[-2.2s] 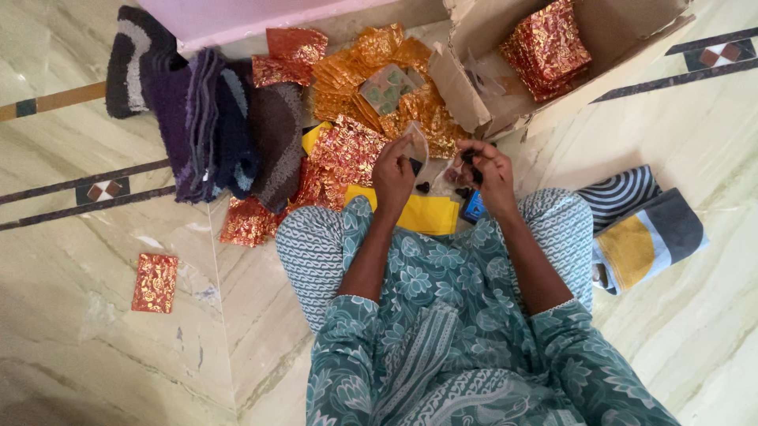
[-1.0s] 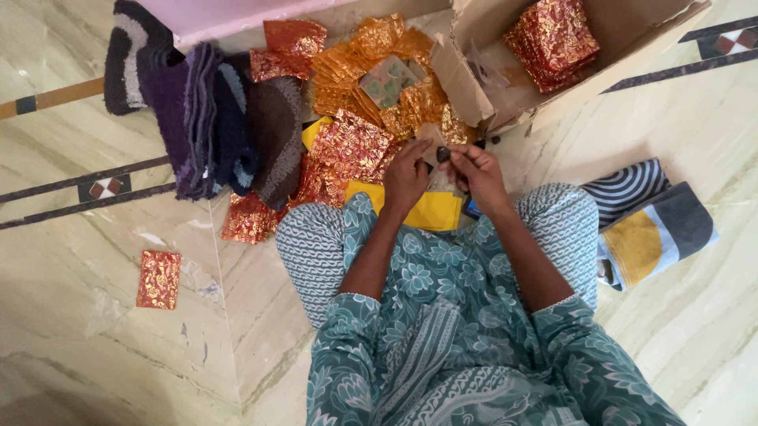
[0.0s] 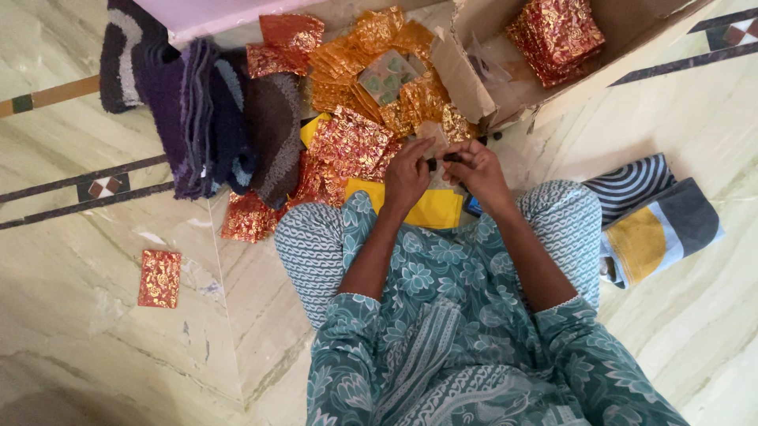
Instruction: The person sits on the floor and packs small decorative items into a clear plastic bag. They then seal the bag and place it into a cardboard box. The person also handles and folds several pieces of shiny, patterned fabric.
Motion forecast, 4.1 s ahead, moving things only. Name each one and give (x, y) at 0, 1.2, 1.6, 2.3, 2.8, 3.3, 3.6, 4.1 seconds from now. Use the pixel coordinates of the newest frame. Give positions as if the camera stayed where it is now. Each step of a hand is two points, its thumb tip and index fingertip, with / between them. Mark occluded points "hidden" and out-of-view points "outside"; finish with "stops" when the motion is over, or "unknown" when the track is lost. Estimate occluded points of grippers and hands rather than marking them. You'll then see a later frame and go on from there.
clear plastic zip bag: (431, 143) (431, 143) (434, 144) (439, 137) (447, 144) (407, 138) (410, 140) (416, 143)
left hand: (420, 159)/(432, 138) (422, 162)/(434, 140) (421, 161)/(432, 139) (435, 170)/(449, 153) (433, 171)/(447, 149) (394, 146)/(397, 128) (396, 148)/(401, 128) (402, 150)/(407, 131)
right hand: (449, 163)/(447, 152) (447, 158)/(446, 148) (455, 165)/(447, 160) (440, 176)/(448, 158) (448, 163)/(451, 151) (490, 150)/(482, 142) (454, 174)/(448, 163) (458, 155)/(448, 159)

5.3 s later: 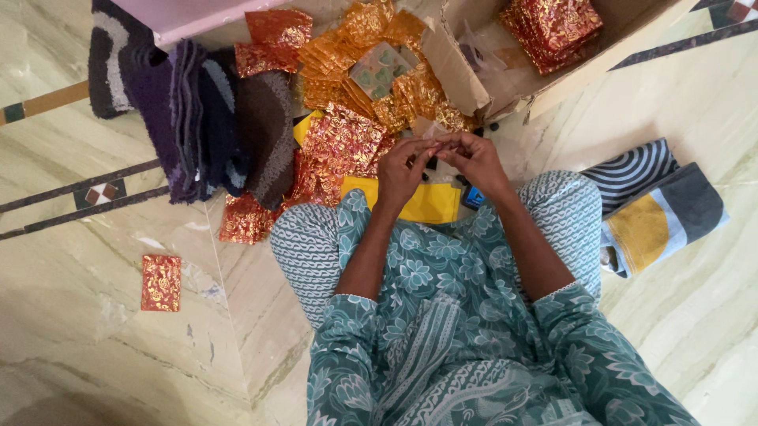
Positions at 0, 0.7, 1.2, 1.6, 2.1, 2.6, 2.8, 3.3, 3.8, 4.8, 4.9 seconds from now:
left hand: (431, 151)/(431, 141) (427, 157)/(435, 138) (419, 155)/(425, 132) (423, 160)/(432, 138) (426, 163)/(437, 140) (421, 159)/(428, 137) (417, 160)/(425, 136) (418, 159)/(427, 135) (421, 160)/(430, 137) stops
right hand: (443, 153)/(439, 143) (445, 147)/(446, 139) (455, 153)/(451, 136) (441, 151)/(434, 136) (439, 161)/(438, 154) (433, 166)/(437, 155) (439, 165)/(444, 157) (444, 157)/(439, 140) stops

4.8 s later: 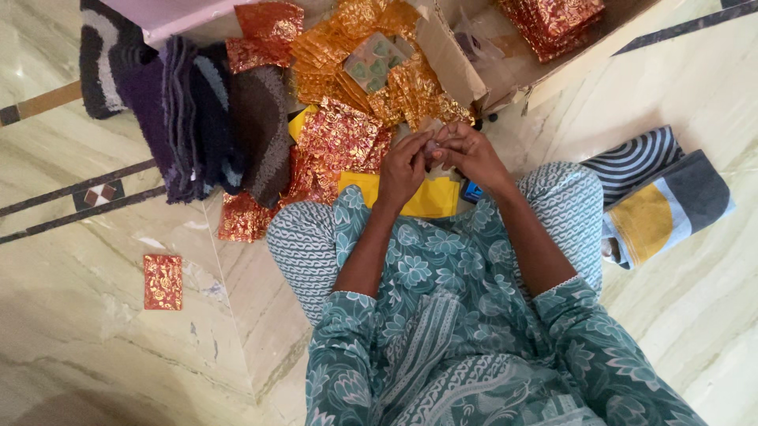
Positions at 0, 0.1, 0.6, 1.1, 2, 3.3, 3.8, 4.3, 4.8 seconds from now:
clear plastic zip bag: (432, 137) (432, 138) (433, 143) (432, 143) (431, 143) (428, 149) (440, 112) (467, 116) (454, 124)
left hand: (420, 151)/(430, 132) (421, 149)/(428, 131) (423, 150)/(431, 134) (425, 150)/(430, 135) (417, 150)/(423, 125) (414, 153)/(421, 126) (381, 130)/(383, 113) (438, 149)/(434, 128) (426, 143)/(427, 132)
right hand: (437, 151)/(438, 140) (441, 148)/(438, 137) (442, 144)/(445, 143) (444, 146)/(443, 141) (446, 142)/(450, 135) (440, 149)/(428, 132) (440, 142)/(438, 129) (461, 144)/(456, 130) (452, 158)/(455, 137)

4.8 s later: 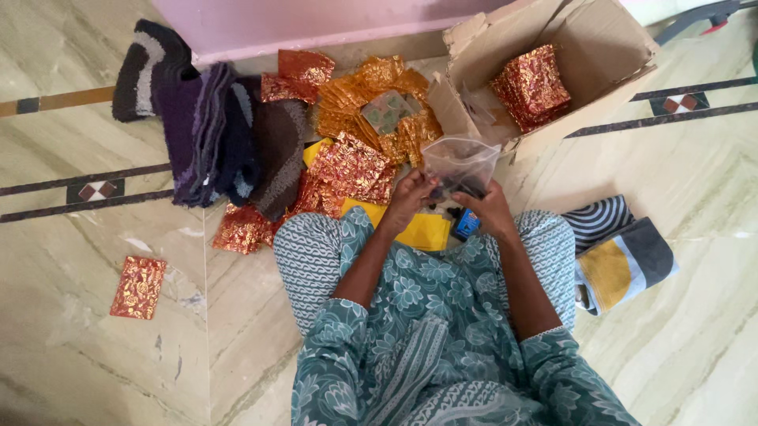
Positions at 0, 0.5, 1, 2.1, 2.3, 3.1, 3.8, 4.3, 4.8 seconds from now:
clear plastic zip bag: (459, 168) (455, 176) (482, 166) (455, 177) (443, 175) (426, 171) (428, 167) (428, 173) (423, 174)
left hand: (432, 182)/(434, 174) (436, 185)/(435, 173) (446, 197)/(446, 190) (447, 198)/(443, 182) (443, 193)/(438, 176) (432, 185)/(430, 171) (437, 187)/(431, 171) (436, 194)/(431, 177) (444, 195)/(445, 190)
right hand: (456, 196)/(459, 179) (453, 196)/(457, 184) (457, 198)/(465, 176) (451, 205)/(452, 186) (466, 183)/(471, 164) (445, 194)/(443, 199) (449, 191)/(447, 190) (448, 197)/(448, 193) (447, 199)/(452, 198)

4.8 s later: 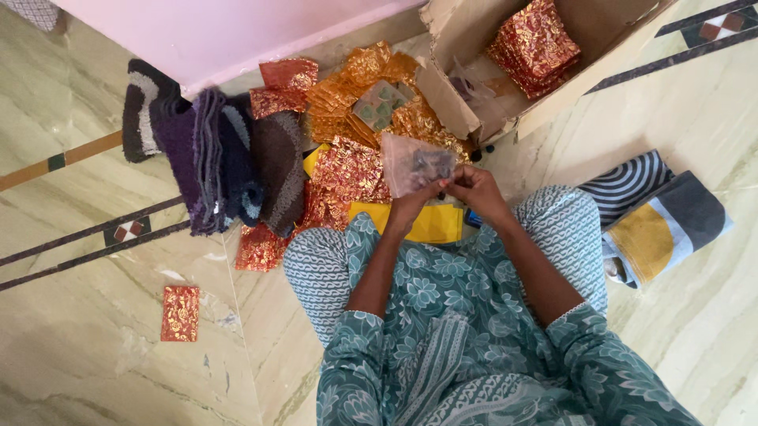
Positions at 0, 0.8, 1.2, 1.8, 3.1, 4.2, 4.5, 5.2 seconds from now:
clear plastic zip bag: (417, 164) (447, 177) (461, 157) (459, 156) (448, 157) (451, 192) (458, 206) (415, 152)
left hand: (442, 183)/(444, 176) (450, 210)/(447, 182) (432, 177)/(425, 181) (446, 191)/(442, 176) (415, 171)/(418, 167) (420, 172)/(431, 168) (423, 174)/(444, 180) (383, 161)/(395, 160)
right hand: (446, 186)/(451, 184) (448, 187)/(451, 167) (472, 161)/(472, 150) (468, 163)/(473, 144) (479, 158)/(485, 146) (463, 178)/(477, 156) (459, 189)/(457, 176) (473, 163)/(468, 155)

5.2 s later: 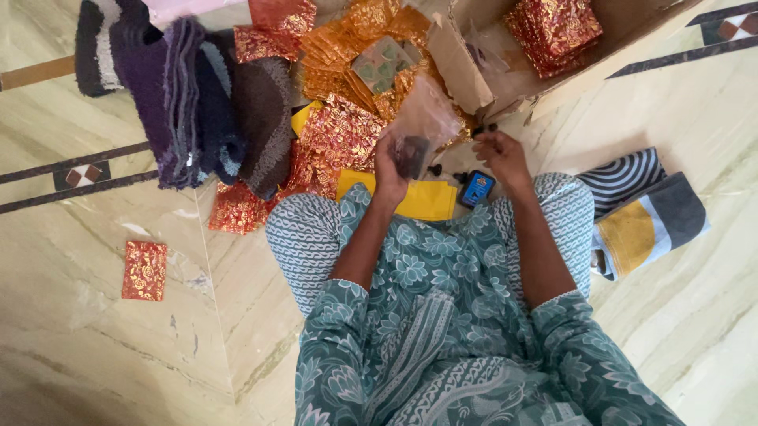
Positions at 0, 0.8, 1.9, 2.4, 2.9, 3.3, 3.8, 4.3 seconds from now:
clear plastic zip bag: (422, 127) (424, 138) (436, 206) (442, 208) (445, 208) (452, 205) (454, 205) (426, 167)
small round black ornament: (477, 134) (479, 143) (453, 148) (455, 148) (455, 146) (451, 147) (450, 150) (463, 139)
left hand: (388, 132)/(400, 133) (377, 136)/(393, 142) (438, 151)/(447, 153) (447, 160)/(445, 137) (445, 164)/(444, 137) (448, 158)/(443, 145) (450, 161)/(446, 143) (392, 143)/(411, 144)
right hand: (482, 145)/(477, 136) (480, 150)/(480, 136) (463, 155)/(460, 142) (462, 153)/(461, 144) (462, 152)/(460, 144) (461, 152)/(458, 145) (459, 155)/(455, 149) (476, 146)/(470, 142)

